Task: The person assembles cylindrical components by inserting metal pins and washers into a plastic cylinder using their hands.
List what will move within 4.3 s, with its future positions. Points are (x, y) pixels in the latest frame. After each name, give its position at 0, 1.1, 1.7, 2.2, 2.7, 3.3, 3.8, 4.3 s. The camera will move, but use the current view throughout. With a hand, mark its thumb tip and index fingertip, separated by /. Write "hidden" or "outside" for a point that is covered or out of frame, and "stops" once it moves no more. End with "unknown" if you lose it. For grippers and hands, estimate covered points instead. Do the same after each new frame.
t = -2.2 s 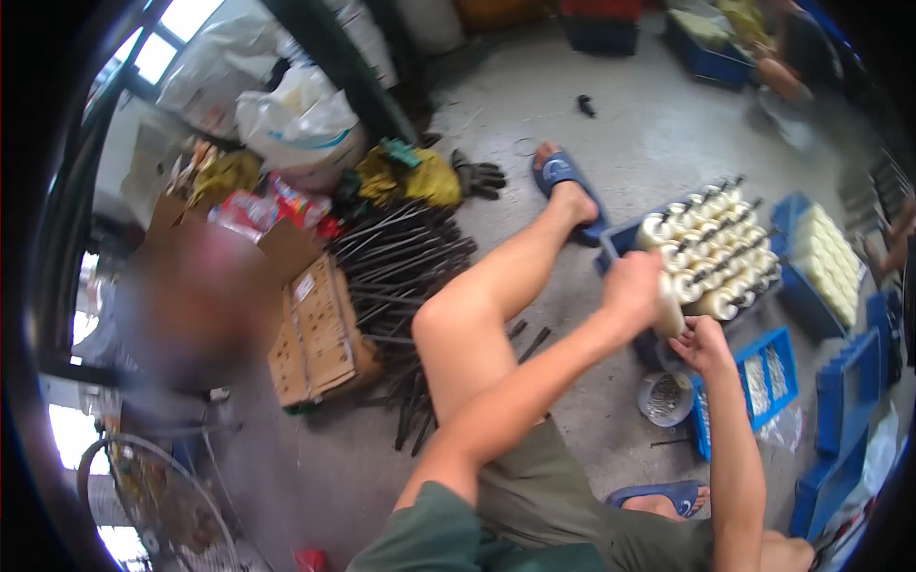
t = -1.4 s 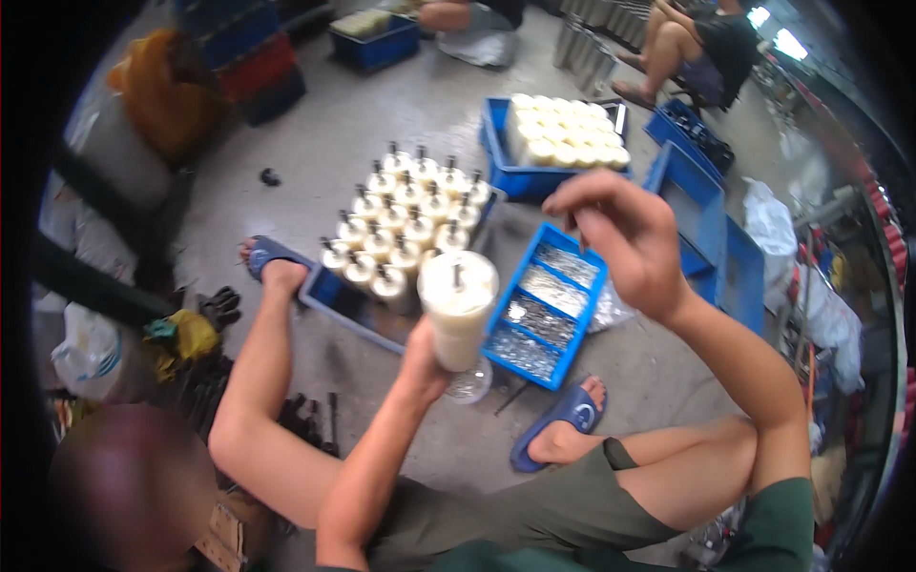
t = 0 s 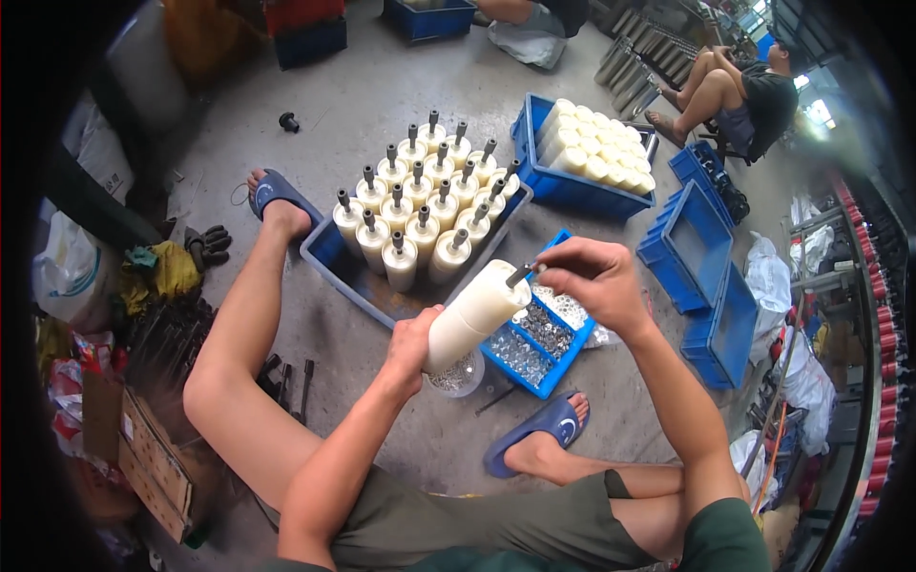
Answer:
cream plastic roller with metal shaft: (475, 315) (457, 338) (426, 341) (468, 328) (458, 315) (455, 311) (456, 315) (440, 319)
clear plastic bag: (607, 333) (607, 333) (630, 317) (593, 295) (566, 286) (551, 294) (570, 289) (597, 272)
left hand: (438, 304)/(456, 319) (434, 335)/(450, 336) (431, 333)/(449, 332) (435, 319)/(461, 318) (426, 315)/(452, 312) (428, 313)/(454, 307) (430, 313)/(456, 309) (427, 322)/(453, 322)
right hand: (545, 275)/(542, 261) (589, 351)/(608, 346) (600, 336)/(610, 321) (612, 321)/(611, 302) (594, 279)/(593, 275) (588, 274)/(584, 277) (606, 261)/(610, 265) (634, 248)/(639, 252)

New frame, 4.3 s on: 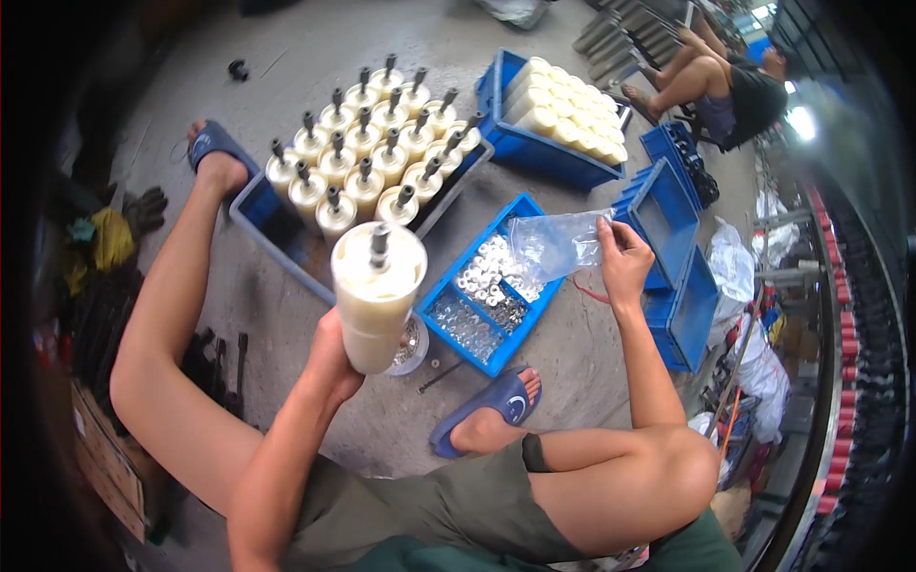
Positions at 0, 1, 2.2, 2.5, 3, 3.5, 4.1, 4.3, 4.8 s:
cream plastic roller with metal shaft: (376, 293) (405, 322) (438, 329) (441, 321) (437, 321) (438, 342) (427, 306) (420, 326) (361, 217)
clear plastic bag: (558, 243) (570, 345) stops
white plastic spacer sleeves: hidden hidden (525, 307) (535, 299) (536, 299) (538, 321) (506, 276) (502, 302) (451, 162)
left hand: (362, 296)/(392, 296) (378, 309)/(398, 315) (401, 304)/(412, 330) (389, 289)/(402, 319) (388, 290)/(399, 319) (410, 313)/(411, 341) (374, 278)/(393, 311) (386, 296)/(396, 325) (295, 203)/(330, 210)
right hand: (602, 221)/(606, 226) (482, 273)/(497, 264) (537, 324)/(534, 298) (552, 293)/(533, 279) (555, 288)/(531, 279) (559, 317)/(535, 308) (527, 267)/(499, 257) (525, 306)/(501, 289) (462, 134)/(426, 130)

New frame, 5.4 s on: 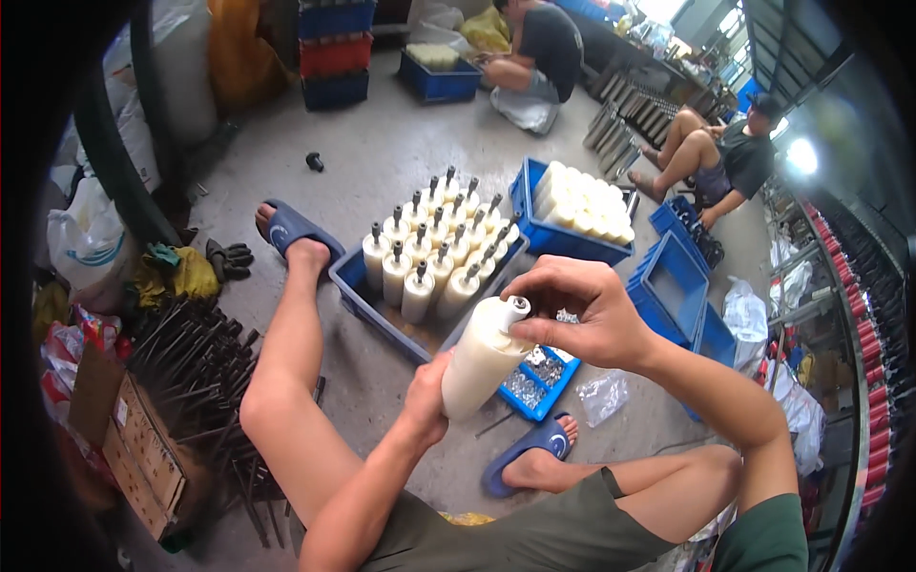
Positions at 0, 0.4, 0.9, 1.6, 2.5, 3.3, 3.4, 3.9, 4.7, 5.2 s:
cream plastic roller with metal shaft: (484, 357) (469, 359) (465, 360) (486, 346) (453, 389) (392, 386) (401, 392) (442, 393) (458, 395) (428, 378)
white plastic spacer sleeves: (512, 312) (529, 307) (533, 308) (541, 262) (464, 374) (384, 381) (392, 386) (448, 393) (478, 387) (437, 372)
small metal washer: hidden hidden hidden hidden hidden hidden hidden (490, 431) (470, 381) (441, 369)
left hand: (453, 347)/(480, 349) (410, 359)/(436, 360) (384, 354)/(419, 361) (405, 371)/(450, 370) (417, 368)/(448, 365) (392, 375)/(407, 371) (393, 375)/(406, 372) (415, 370)/(434, 372) (429, 368)/(442, 377) (395, 364)/(416, 360)
right hand: (518, 336)/(508, 298) (530, 328)/(514, 292) (532, 334)/(518, 304) (543, 260)/(524, 252) (487, 374)/(463, 353) (491, 421)/(495, 410) (488, 417)/(494, 408) (490, 432)/(493, 430) (475, 374)/(470, 371) (465, 397)/(463, 395)

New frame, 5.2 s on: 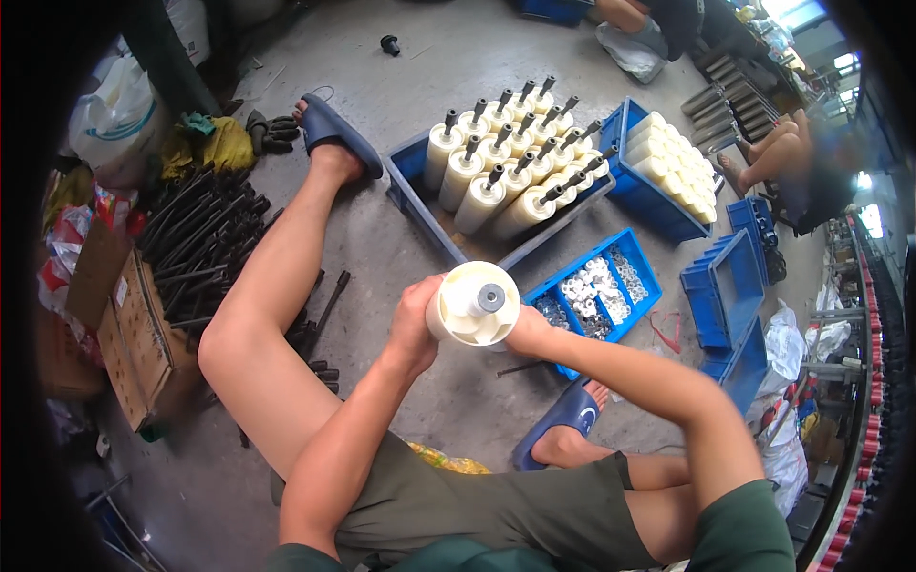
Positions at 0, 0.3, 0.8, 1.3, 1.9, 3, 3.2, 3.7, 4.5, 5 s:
cream plastic roller with metal shaft: (472, 305) (468, 299) (484, 307) (499, 318) (503, 321) (504, 324) (502, 321) (498, 315) (503, 319) (507, 315)
white plastic spacer sleeves: (485, 300) (481, 290) (506, 298) (533, 312) (540, 318) (550, 318) (553, 313) (554, 305) (560, 309) (566, 301)
small metal washer: (491, 297) (485, 287) (515, 295) (543, 309) (552, 315) hidden hidden hidden hidden hidden
small metal screw: hidden hidden (528, 278) (553, 314) (548, 316) hidden hidden (575, 306) hidden hidden
left hand: (438, 278)/(464, 280) (431, 279)/(453, 279) (447, 281)/(468, 287) (465, 287)/(481, 300) (466, 288)/(479, 305) (474, 295)/(484, 314) (465, 290)/(474, 311) (457, 286)/(465, 308) (463, 289)/(471, 311) (461, 288)/(472, 309)
right hand: (499, 331)/(497, 327) (483, 322)/(481, 321) (538, 284)/(529, 276) (573, 316)/(567, 281) (570, 316)/(559, 300) (602, 322)/(578, 301) (604, 322)/(581, 299) (593, 312)/(584, 289) (588, 311)/(570, 285) (585, 288)/(571, 252)

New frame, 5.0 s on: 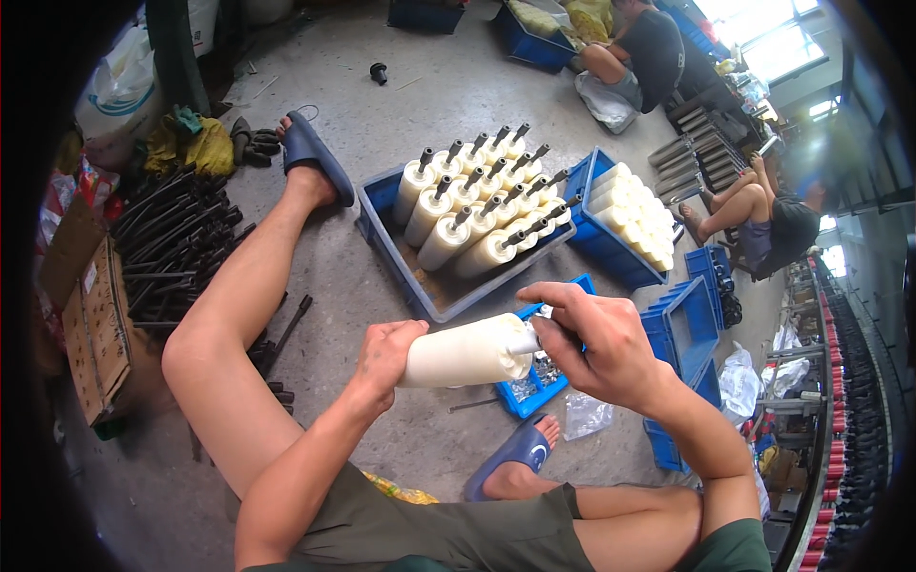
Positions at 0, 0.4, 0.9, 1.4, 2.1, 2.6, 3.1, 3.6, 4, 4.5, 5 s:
cream plastic roller with metal shaft: (465, 352) (463, 349) (455, 366) (472, 372) (532, 331) (533, 343) (555, 316) (165, 395) (190, 523) (108, 447) (108, 447)
cream plastic roller with metal shaft: (444, 242) (444, 242) (444, 242) (444, 242) (444, 242) (444, 242) (444, 242) (444, 242) (444, 242) (444, 242) (387, 250)
white plastic spacer sleeves: (522, 342) (523, 338) (512, 355) (526, 355) (604, 280) (597, 288) (630, 261) (127, 290) hidden hidden hidden
left hand: (423, 323)/(431, 344) (420, 322)/(431, 343) (430, 343)/(438, 360) (437, 344)/(444, 362) (456, 389)/(464, 342) (475, 407)/(485, 402) (483, 402)/(475, 384) (176, 532)/(194, 524) (194, 524)/(195, 526) (168, 263)/(173, 240) (385, 237)/(385, 229)
right hand: (542, 330)/(531, 296) (561, 341)/(556, 319) (568, 361)/(558, 346) (555, 342)/(579, 345) (604, 260)/(606, 280) (601, 265)/(616, 288) (615, 241)/(613, 241) (537, 212)/(551, 246) (510, 299)/(520, 306) (477, 304)/(475, 300) (412, 251)/(391, 245)

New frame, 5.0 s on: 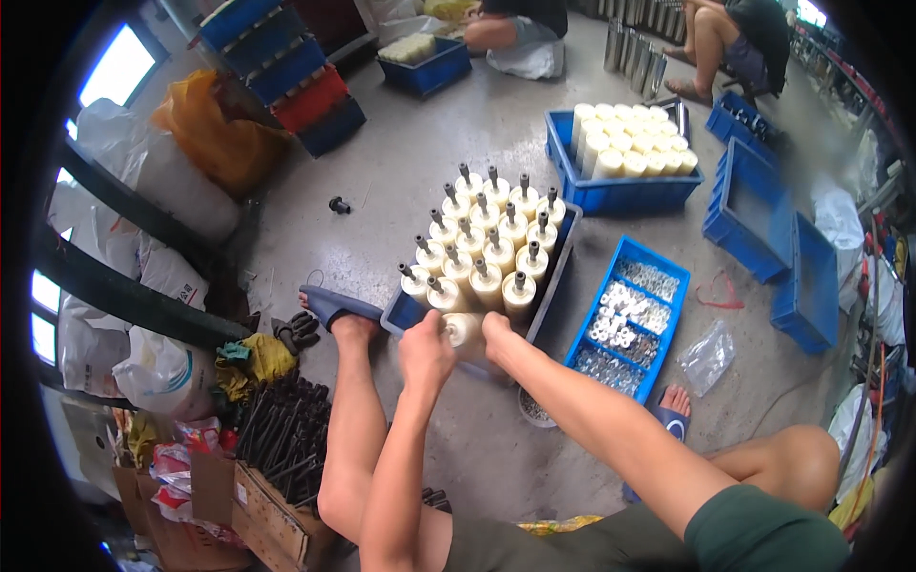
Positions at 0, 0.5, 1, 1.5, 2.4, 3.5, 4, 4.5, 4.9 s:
cream plastic roller with metal shaft: (461, 332) (447, 334) (490, 357) (519, 373) (557, 381) (552, 345) (527, 405) (535, 386) (508, 362)
left hand: (445, 332)/(441, 325) (406, 379)/(400, 368) (448, 348)/(479, 319) (486, 375)/(511, 361) (524, 384)/(542, 387) (528, 352)/(557, 333) (514, 375)/(554, 340) (515, 364)/(557, 339) (479, 372)/(516, 347)
right hand: (487, 313)/(469, 317) (498, 288)/(487, 300) (503, 390)/(455, 292) (609, 247)/(604, 226) (682, 303)/(682, 298) (589, 296)/(608, 303) (523, 505)/(529, 352) (538, 464)/(536, 330) (593, 262)/(534, 243)

